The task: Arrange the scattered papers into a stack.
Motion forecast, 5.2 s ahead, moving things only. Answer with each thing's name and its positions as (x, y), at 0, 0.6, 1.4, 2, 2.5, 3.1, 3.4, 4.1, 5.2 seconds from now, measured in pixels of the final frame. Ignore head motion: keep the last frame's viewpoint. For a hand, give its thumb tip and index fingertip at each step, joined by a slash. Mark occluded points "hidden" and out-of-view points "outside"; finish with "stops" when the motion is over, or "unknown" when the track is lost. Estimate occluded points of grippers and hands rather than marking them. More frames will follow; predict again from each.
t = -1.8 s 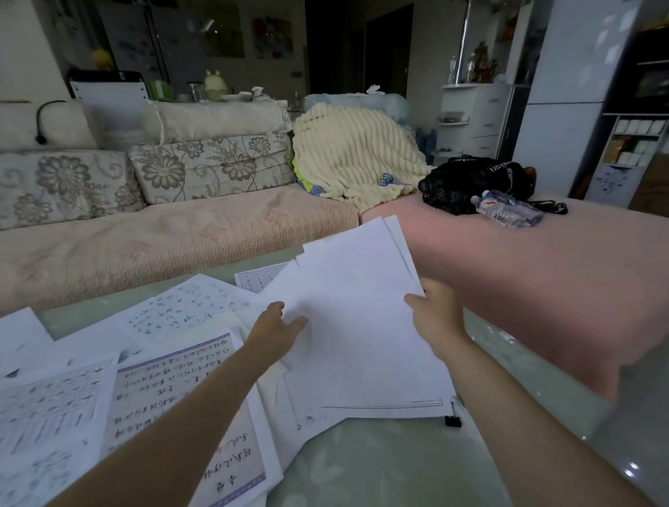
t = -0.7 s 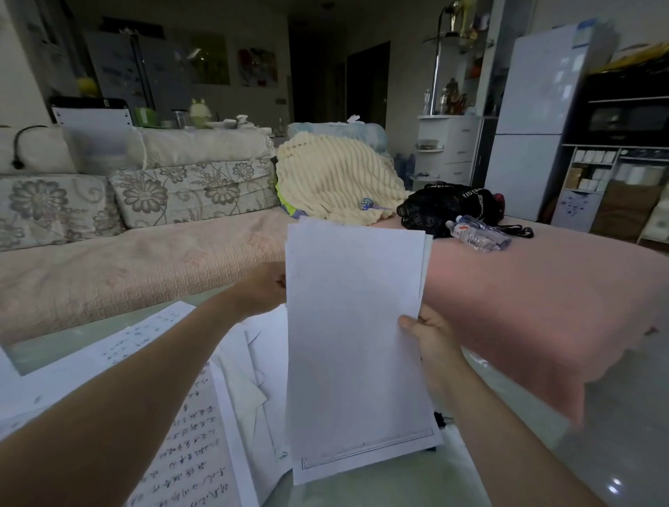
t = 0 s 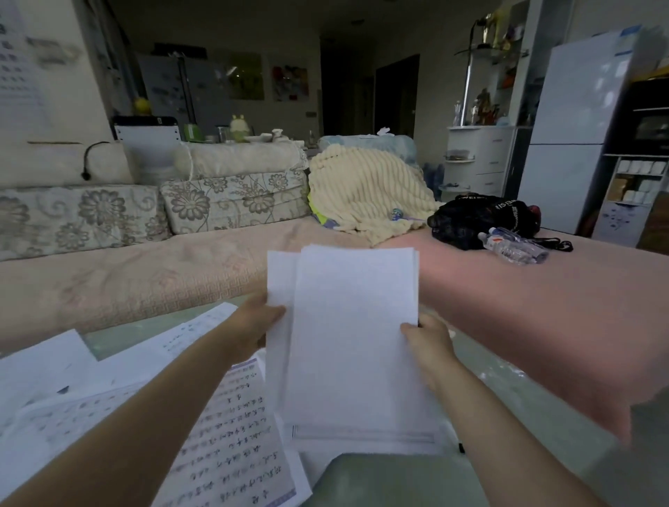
bunch of white papers: (353, 350) (237, 420) (227, 454) (193, 398) (148, 388) (124, 484) outside outside outside
left hand: (284, 308)/(290, 300) (174, 423)/(180, 385) (141, 444)/(126, 443) (133, 408)/(130, 382) (52, 403)/(10, 382) (2, 471)/(11, 452) outside (102, 498)/(106, 463) (285, 362)/(288, 344)
right hand: (404, 331)/(394, 326) (269, 375)/(277, 371) (264, 411)/(276, 403) (245, 384)/(245, 366) (202, 380)/(207, 348) (193, 429)/(189, 411) outside/(178, 502) (243, 427)/(252, 408) (373, 398)/(370, 394)

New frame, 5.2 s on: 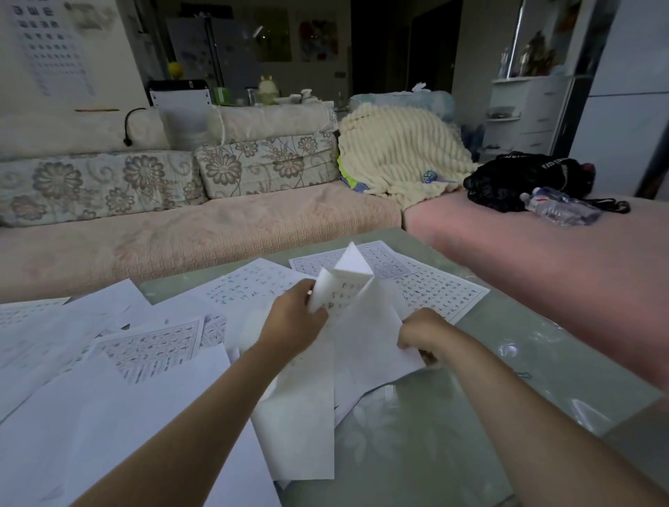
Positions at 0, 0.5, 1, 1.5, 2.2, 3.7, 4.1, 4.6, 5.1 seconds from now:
cream sheet with black characters: (366, 324) (377, 344) (384, 341) (382, 334) (409, 356) hidden hidden hidden hidden
bunch of papers with blank cream top sheet: (296, 402) (296, 402) (296, 402) (286, 376) (327, 314) (355, 308) (324, 345) (344, 330) (350, 313)
left hand: (321, 304)/(323, 288) (321, 290)/(316, 286) (325, 382)/(308, 323) (312, 345)/(308, 322) (286, 228)/(287, 234) (264, 306)/(260, 313) (288, 325)/(280, 327) (289, 313)/(280, 303) (282, 294)/(266, 297)
right hand: (405, 343)/(401, 340) (409, 303)/(407, 309) (423, 324)/(426, 328) (346, 359)/(345, 330) (397, 268)/(371, 286) (390, 316)/(389, 307) (366, 339)/(367, 328) (388, 327)/(389, 320) (396, 317)/(387, 303)

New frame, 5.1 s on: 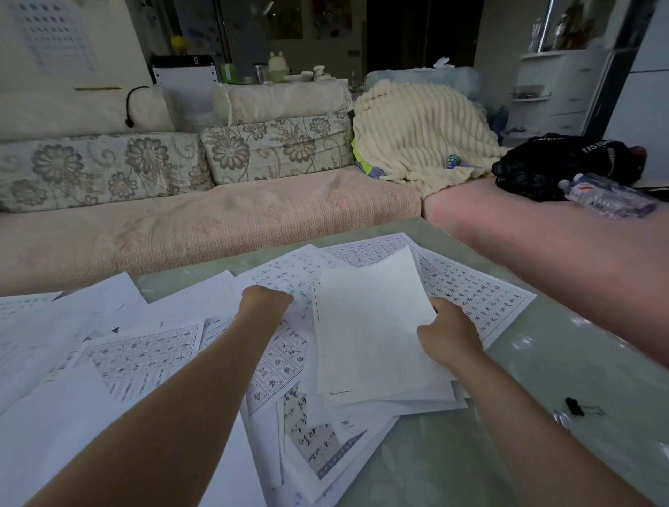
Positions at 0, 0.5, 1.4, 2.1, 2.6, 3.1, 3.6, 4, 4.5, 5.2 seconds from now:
bunch of papers with blank cream top sheet: (376, 329) (376, 326) (331, 323) (352, 304) (345, 297) (334, 299) (202, 438) outside (128, 469) (128, 469)
bunch of papers with grid worksheet on top: (272, 361) (272, 361) (272, 361) (272, 361) (272, 361) (272, 361) (272, 361) (272, 361) (272, 361) (300, 334)
left hand: (291, 297)/(274, 299) (293, 294)/(298, 292) (279, 333)/(279, 304) (286, 265)/(264, 240) (288, 262)/(266, 236) (266, 281)/(249, 264) (113, 431)/(101, 398) outside (135, 433)/(137, 398) (336, 364)/(325, 343)
right hand: (427, 328)/(416, 311) (425, 326)/(415, 312) (381, 324)/(378, 308) (409, 289)/(412, 268) (399, 293)/(397, 263) (402, 285)/(401, 261) (274, 397)/(263, 368) (221, 489)/(226, 470) (281, 416)/(282, 377) (400, 377)/(408, 337)

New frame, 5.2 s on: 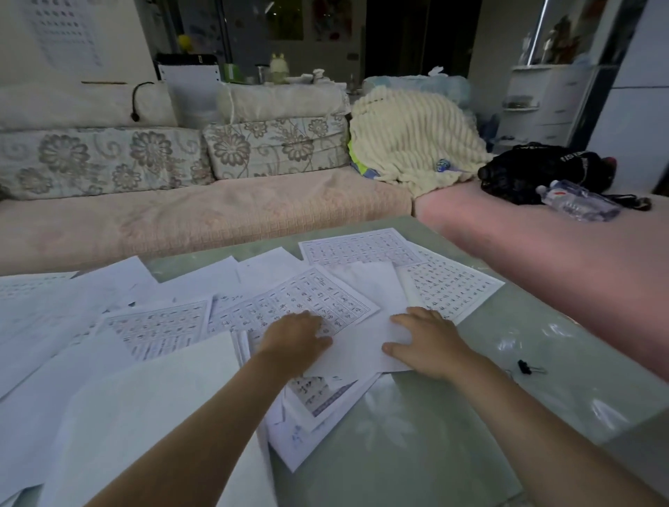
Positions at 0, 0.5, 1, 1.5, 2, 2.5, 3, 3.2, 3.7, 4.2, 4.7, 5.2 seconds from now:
bunch of papers with grid worksheet on top: (298, 312) (312, 332) (323, 334) (364, 323) (400, 323) (384, 337) (369, 342) (367, 330) (365, 317) (358, 265) (304, 293) (144, 485)
left hand: (329, 332)/(320, 316) (336, 334)/(298, 293) (323, 321)/(287, 294) (327, 307)/(322, 312) (333, 317)/(303, 296) (299, 295)/(292, 278) (311, 290)/(301, 277) (307, 278)/(310, 265) (326, 274)/(322, 268) (319, 244)/(301, 221) (245, 265)/(245, 243) (48, 462)/(50, 467)
right hand: (383, 343)/(391, 313) (403, 303)/(419, 289) (396, 328)/(410, 323) (396, 315)/(405, 314) (432, 325)/(437, 310) (416, 322)/(419, 298) (401, 318)/(396, 297) (394, 309)/(402, 279) (400, 286)/(404, 285) (399, 265)/(412, 244) (366, 260)/(362, 242) (229, 399)/(228, 374)

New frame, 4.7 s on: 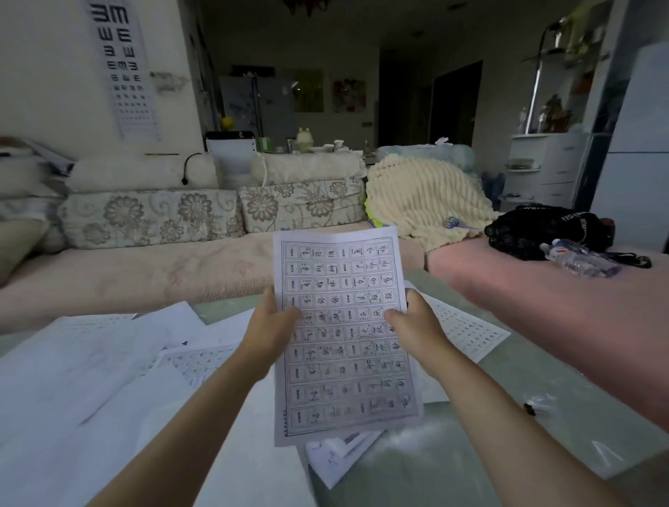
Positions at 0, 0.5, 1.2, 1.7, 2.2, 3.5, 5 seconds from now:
bunch of papers with grid worksheet on top: (343, 335) (214, 489) (215, 444) stops
bunch of papers with purple-bordered calligraphy sheet: (348, 396) (348, 396) (348, 396) (352, 381) (380, 374) (373, 376) (367, 407)
white grid worksheet: (377, 299) (377, 299) (377, 299) (377, 299) (377, 299) (377, 299) (402, 301)
left hand: (296, 311)/(296, 295) (142, 465)/(141, 470) (208, 398)/(197, 372) (342, 399)/(313, 363) (340, 374)/(314, 355) (326, 385)/(335, 367) (390, 313)/(398, 311)
right hand: (388, 310)/(385, 295) (277, 423)/(274, 403) (329, 390)/(328, 386) (365, 386)/(392, 369) (417, 367)/(430, 364) (408, 362)/(408, 363) (413, 318)/(417, 327)

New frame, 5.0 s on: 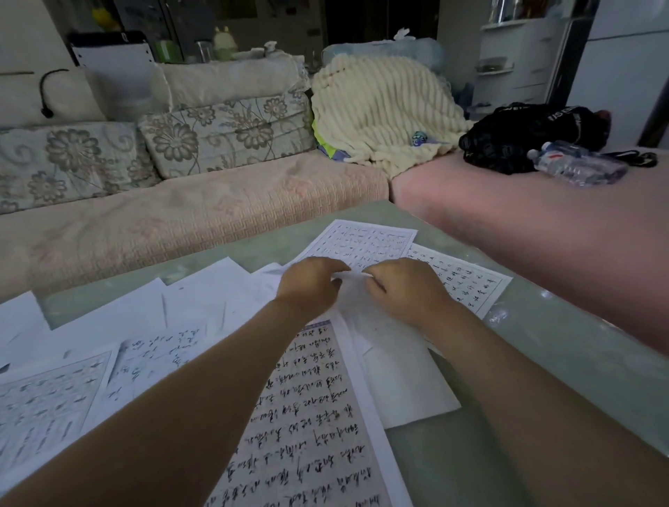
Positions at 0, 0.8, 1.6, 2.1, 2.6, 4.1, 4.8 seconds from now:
white grid worksheet: (355, 251) (314, 423) (288, 409) (241, 342) (262, 356) outside outside
white sheet with blue handwriting: outside outside outside outside outside outside (251, 484)
left hand: (337, 273)/(349, 268) (207, 409)/(210, 377) (200, 365)/(201, 351) (126, 335)/(99, 287) (157, 395)/(150, 359) outside (238, 450)/(215, 378)
right hand: (371, 277)/(378, 290) (361, 409)/(351, 383) (364, 378)/(362, 363) (330, 299)/(346, 249) (365, 342)/(354, 304) (182, 470)/(216, 420) (304, 385)/(342, 353)

